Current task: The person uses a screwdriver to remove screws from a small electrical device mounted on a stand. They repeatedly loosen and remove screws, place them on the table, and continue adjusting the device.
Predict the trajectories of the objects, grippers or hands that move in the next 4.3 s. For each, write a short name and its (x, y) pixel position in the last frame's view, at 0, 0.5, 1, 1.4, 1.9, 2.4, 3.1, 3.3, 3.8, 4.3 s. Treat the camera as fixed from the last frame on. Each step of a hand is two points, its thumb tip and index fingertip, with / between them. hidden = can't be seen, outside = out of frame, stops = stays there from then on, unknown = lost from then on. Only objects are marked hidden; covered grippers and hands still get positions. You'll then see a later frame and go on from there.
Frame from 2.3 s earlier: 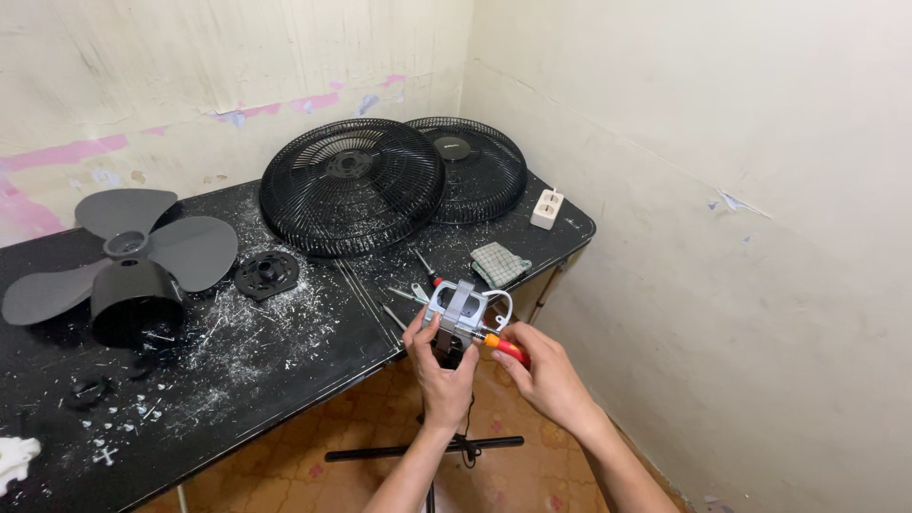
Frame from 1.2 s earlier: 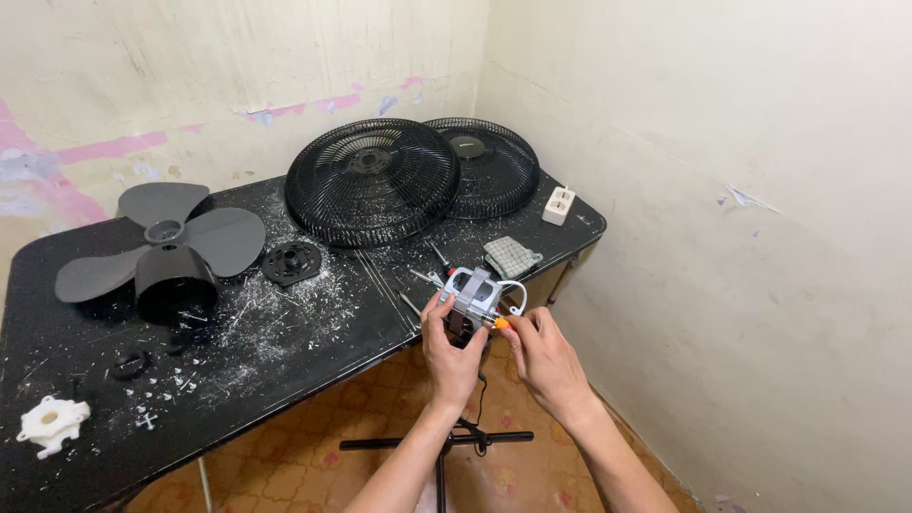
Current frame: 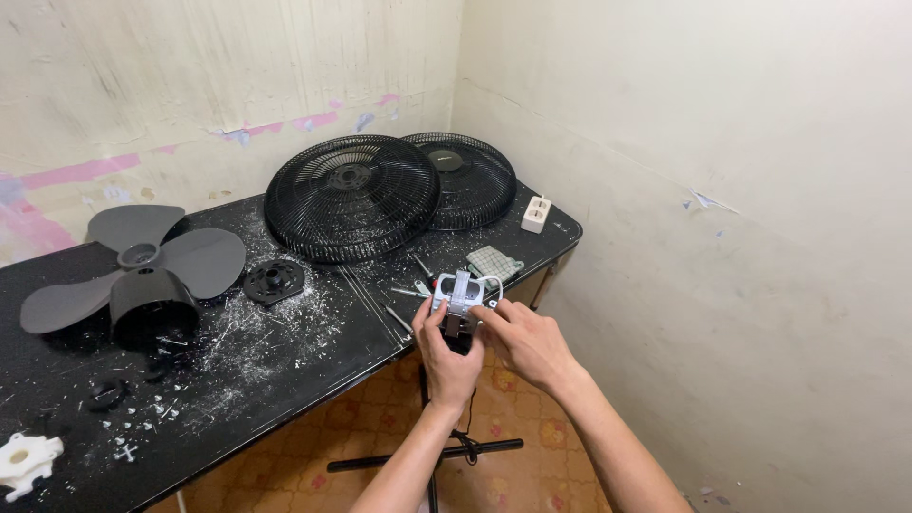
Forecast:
red and orange screwdriver: hidden hidden (475, 317) (484, 324) (484, 319) (487, 332) (421, 364) (402, 342) (374, 328) (408, 301)
long metal screw: hidden hidden hidden hidden hidden hidden (395, 360) (356, 378) (252, 403) (234, 398)
small metal nut: hidden hidden hidden hidden hidden hidden (389, 361) (344, 377) (236, 407) (221, 404)
left hand: (479, 327)/(443, 302) (473, 319)/(442, 293) (470, 322)/(443, 295) (470, 326)/(440, 296) (436, 311)/(437, 303) (379, 319)/(396, 328) (375, 331)/(393, 325) (323, 352)/(350, 338) (209, 381)/(255, 358) (194, 376)/(244, 357)
right hand: (486, 334)/(477, 309) (478, 328)/(476, 301) (466, 318)/(469, 303) (472, 322)/(480, 309) (471, 317)/(480, 313) (469, 328)/(476, 327) (405, 366)/(406, 346) (411, 355)/(401, 339) (376, 333)/(378, 317) (412, 303)/(413, 296)

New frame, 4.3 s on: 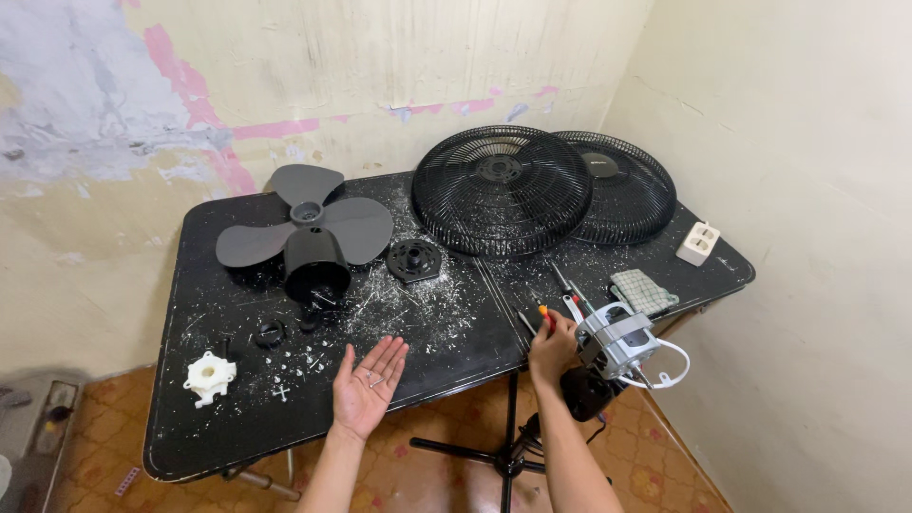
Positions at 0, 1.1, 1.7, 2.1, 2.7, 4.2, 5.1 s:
long metal screw: (375, 373) (373, 373) (395, 355) (398, 357) hidden hidden hidden
left hand: (346, 344)/(388, 336) (326, 351)/(386, 333) (325, 351)/(387, 333) (320, 351)/(384, 327) (326, 348)/(388, 331) (338, 349)/(385, 339) (327, 353)/(383, 334)
right hand: (548, 318)/(550, 311) (379, 387)/(373, 372) (400, 357)/(392, 353) (398, 357)/(395, 354) (390, 372)/(378, 367) (372, 382)/(374, 372) (394, 378)/(385, 371)

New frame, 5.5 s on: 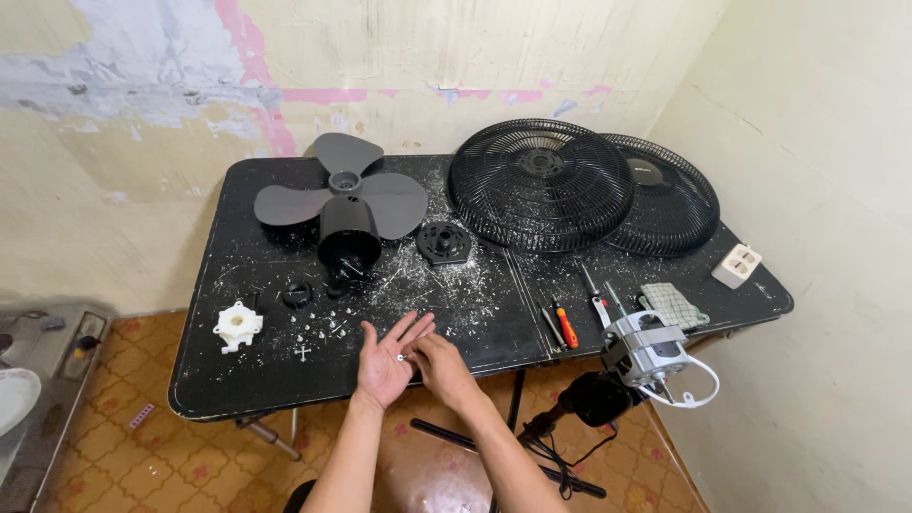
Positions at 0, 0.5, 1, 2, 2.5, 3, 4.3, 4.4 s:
small metal nut: (400, 356) hidden hidden hidden hidden (425, 325) hidden hidden
left hand: (359, 319)/(416, 311) (362, 319)/(417, 311) (384, 316)/(412, 305) (436, 328)/(442, 326) (419, 328)/(424, 321) stops
right hand: (409, 357)/(407, 350) (409, 360)/(407, 352) (421, 363)/(409, 349) (452, 339)/(444, 317) (447, 332)/(446, 319) (438, 333)/(437, 325) (427, 328)/(426, 331) (427, 326)/(422, 330)

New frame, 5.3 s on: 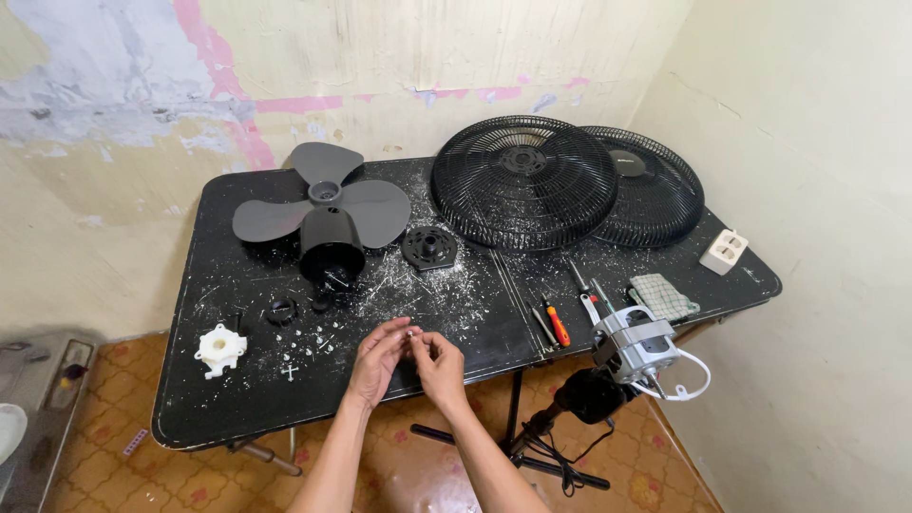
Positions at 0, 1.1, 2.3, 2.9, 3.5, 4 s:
long metal screw: (415, 332) (423, 329) hidden (413, 343) (324, 373) (293, 373)
left hand: (396, 333)/(407, 318) (360, 318)/(425, 321) (365, 321)/(425, 323) (405, 344)/(412, 332) (264, 386)/(259, 361) (280, 396)/(267, 364)
right hand: (414, 338)/(412, 342) (420, 333)/(424, 335) (407, 339)/(411, 339) (414, 348)/(415, 340) (330, 376)/(331, 370) (298, 378)/(301, 373)

